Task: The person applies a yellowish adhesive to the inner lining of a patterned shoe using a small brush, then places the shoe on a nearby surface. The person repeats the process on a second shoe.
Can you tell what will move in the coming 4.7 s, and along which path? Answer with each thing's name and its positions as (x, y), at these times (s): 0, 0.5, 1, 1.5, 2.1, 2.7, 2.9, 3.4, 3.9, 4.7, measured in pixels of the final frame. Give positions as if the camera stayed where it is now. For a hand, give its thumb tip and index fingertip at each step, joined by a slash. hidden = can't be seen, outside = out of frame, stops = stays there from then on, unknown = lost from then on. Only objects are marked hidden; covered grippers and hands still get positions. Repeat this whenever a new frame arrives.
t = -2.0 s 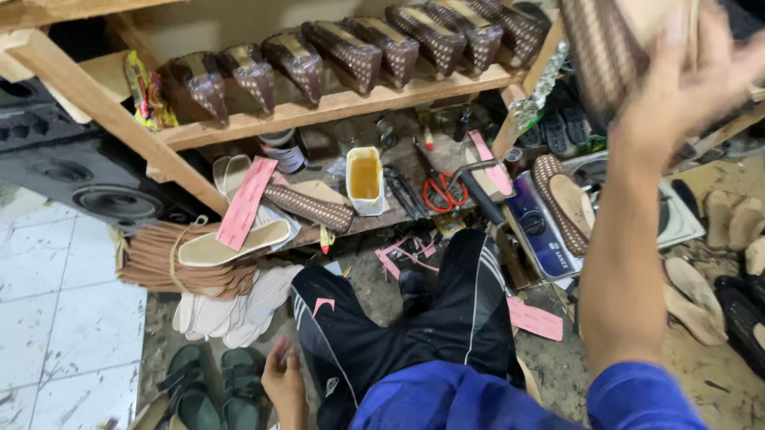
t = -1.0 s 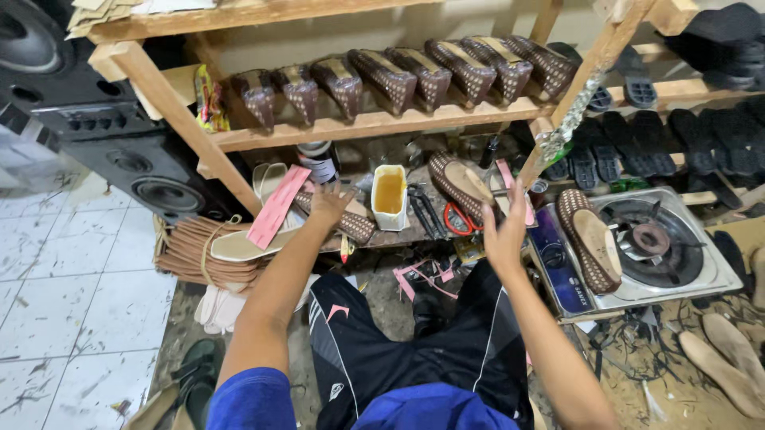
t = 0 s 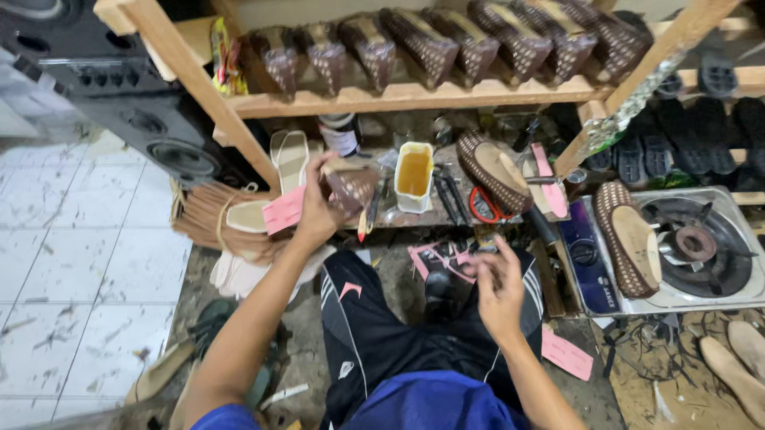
brown woven shoe on a last: (349, 189) (369, 236) (338, 295) (347, 294) (321, 323) (350, 283) (372, 246) (386, 234) stops
left hand: (367, 206)/(333, 151) (358, 244)/(347, 209) (297, 300)/(310, 263) (307, 299)/(321, 261) (317, 327)/(305, 314) (352, 317)/(325, 285) (376, 279)/(358, 256) (391, 273)/(375, 256) (397, 275)/(377, 252) (396, 274)/(379, 250)
right hand: (484, 266)/(499, 239) (381, 295)/(443, 213) (432, 199)/(414, 178) (437, 198)/(427, 193) (434, 199)/(411, 188) (431, 210)/(418, 205) (424, 281)/(400, 246) (431, 311)/(400, 266) (435, 302)/(402, 267) (430, 305)/(398, 273)

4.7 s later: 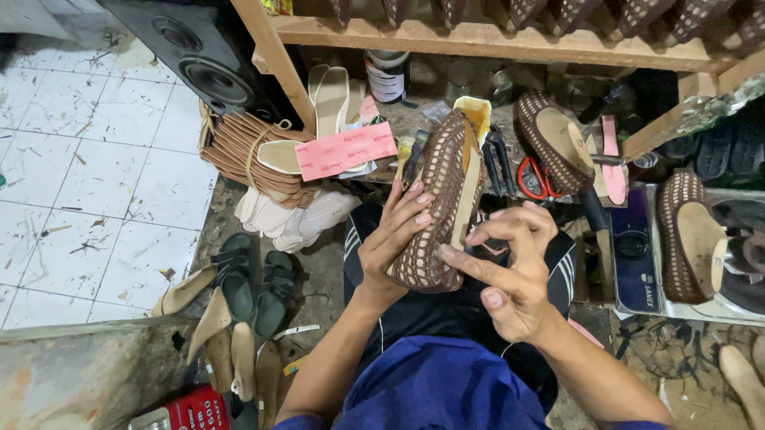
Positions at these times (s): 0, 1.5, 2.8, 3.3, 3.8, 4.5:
brown woven shoe on a last: (440, 203) (451, 230) (440, 256) (447, 257) (455, 259) (406, 263)
left hand: (441, 244)/(428, 216) (455, 265)/(442, 215) (455, 277)/(449, 218) (460, 290)/(456, 224) (433, 271)/(430, 228) (364, 243)/(394, 207)
right hand: (485, 288)/(448, 245) (482, 289)/(453, 252) (480, 279)/(450, 244) (479, 282)/(454, 253) (488, 256)/(466, 234) (480, 171)/(466, 166)

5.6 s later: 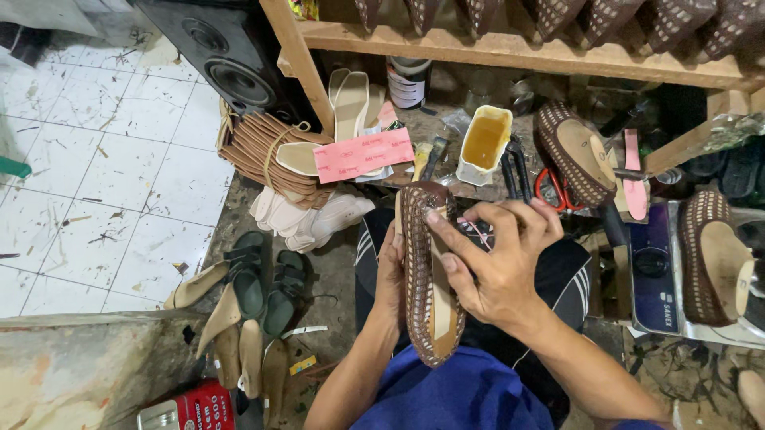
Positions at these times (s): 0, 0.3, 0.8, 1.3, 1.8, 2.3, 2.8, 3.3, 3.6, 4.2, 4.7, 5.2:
brown woven shoe on a last: (430, 272) (430, 280) (430, 283) (430, 286) (429, 286) (429, 283) (425, 284) (395, 271) (400, 274) (434, 271) stops
left hand: (392, 243)/(418, 212) (394, 238)/(425, 213) (398, 237)/(426, 216) (401, 241)/(426, 222) (401, 244)/(428, 221) (403, 245)/(420, 219) (385, 244)/(424, 212) (365, 244)/(402, 233) (366, 247)/(404, 233) (407, 248)/(415, 210) (405, 256)/(414, 214) (407, 258)/(416, 213)
right hand: (445, 253)/(437, 212) (450, 252)/(440, 213) (450, 248)/(439, 214) (458, 257)/(438, 228) (462, 251)/(443, 221) (472, 238)/(456, 209) (460, 244)/(447, 210) (505, 166)/(488, 142) (500, 175)/(485, 161) (467, 256)/(449, 201) (470, 244)/(456, 202) (471, 259)/(455, 219)

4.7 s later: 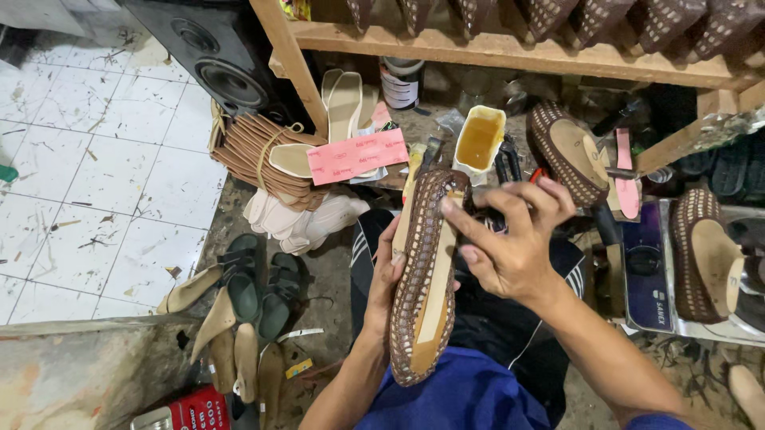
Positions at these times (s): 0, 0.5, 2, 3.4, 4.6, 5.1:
brown woven shoe on a last: (427, 275) (429, 276) (433, 274) (414, 265) (434, 263) (436, 263)
left hand: (399, 258)/(407, 215) (400, 261)/(410, 215) (403, 255)/(413, 213) (379, 243)/(415, 223) (402, 264)/(415, 219) (402, 264)/(416, 219)
right hand: (463, 246)/(449, 204) (465, 261)/(449, 221) (457, 297)/(438, 267) (502, 168)/(485, 149) (475, 237)/(458, 200) (472, 255)/(455, 221)

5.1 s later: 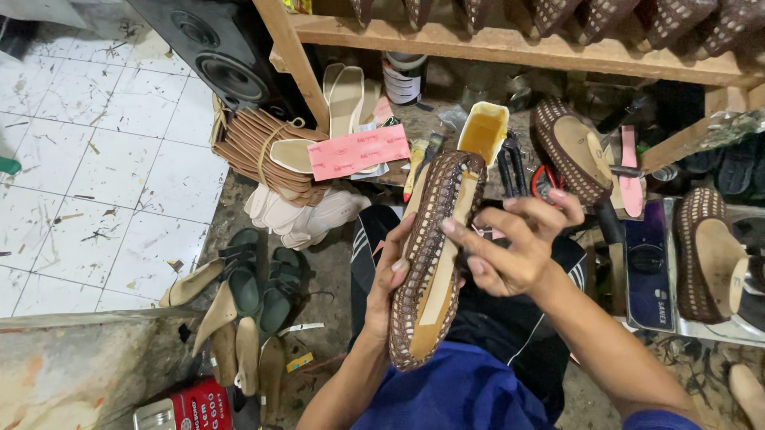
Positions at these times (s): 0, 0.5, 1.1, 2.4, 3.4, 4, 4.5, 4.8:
brown woven shoe on a last: (435, 260) (436, 258) (434, 255) (410, 243) (431, 235) (434, 238) stops
left hand: (400, 262)/(416, 216) (400, 260)/(416, 215) (400, 255)/(414, 209) (377, 244)/(390, 204) (399, 236)/(408, 197) (404, 235)/(414, 198) stops
right hand: (471, 254)/(455, 219) (465, 274)/(446, 236) (455, 293)/(435, 261) (495, 177)/(480, 172) (455, 288)/(430, 247) (456, 297)/(431, 256) (452, 312)/(428, 272) (449, 316)/(426, 281)

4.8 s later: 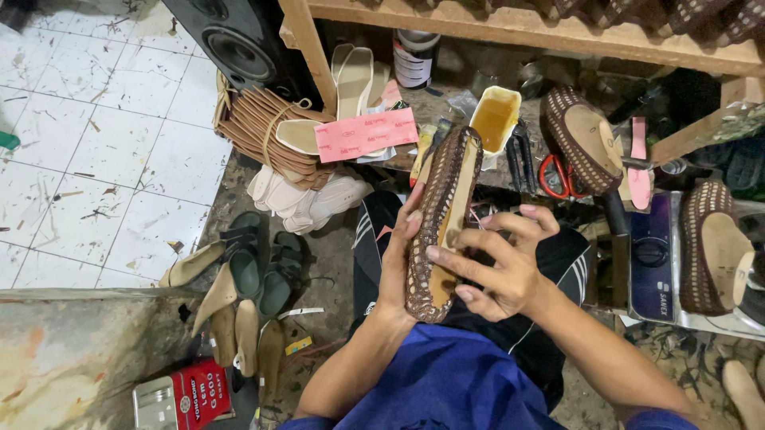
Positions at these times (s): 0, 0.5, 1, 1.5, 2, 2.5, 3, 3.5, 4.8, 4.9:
brown woven shoe on a last: (442, 223) (442, 223) (444, 224) (448, 227) (440, 208) (408, 224) (435, 205) (438, 207) (446, 214) (445, 212)
left hand: (413, 217)/(426, 182) (413, 217)/(425, 182) (416, 220)/(427, 184) (412, 217)/(436, 180) (451, 252)/(395, 184) (434, 256)/(370, 213) (463, 244)/(415, 221) (462, 250)/(419, 219) (466, 253)/(424, 211) (465, 252)/(423, 210)
right hand: (457, 296)/(434, 261) (453, 295)/(431, 269) (460, 272)/(437, 246) (542, 174)/(525, 134) (567, 160)/(530, 144) (509, 156)/(487, 136) (486, 235)/(463, 197) (475, 262)/(448, 212) (480, 271)/(444, 234) (476, 271)/(443, 236)

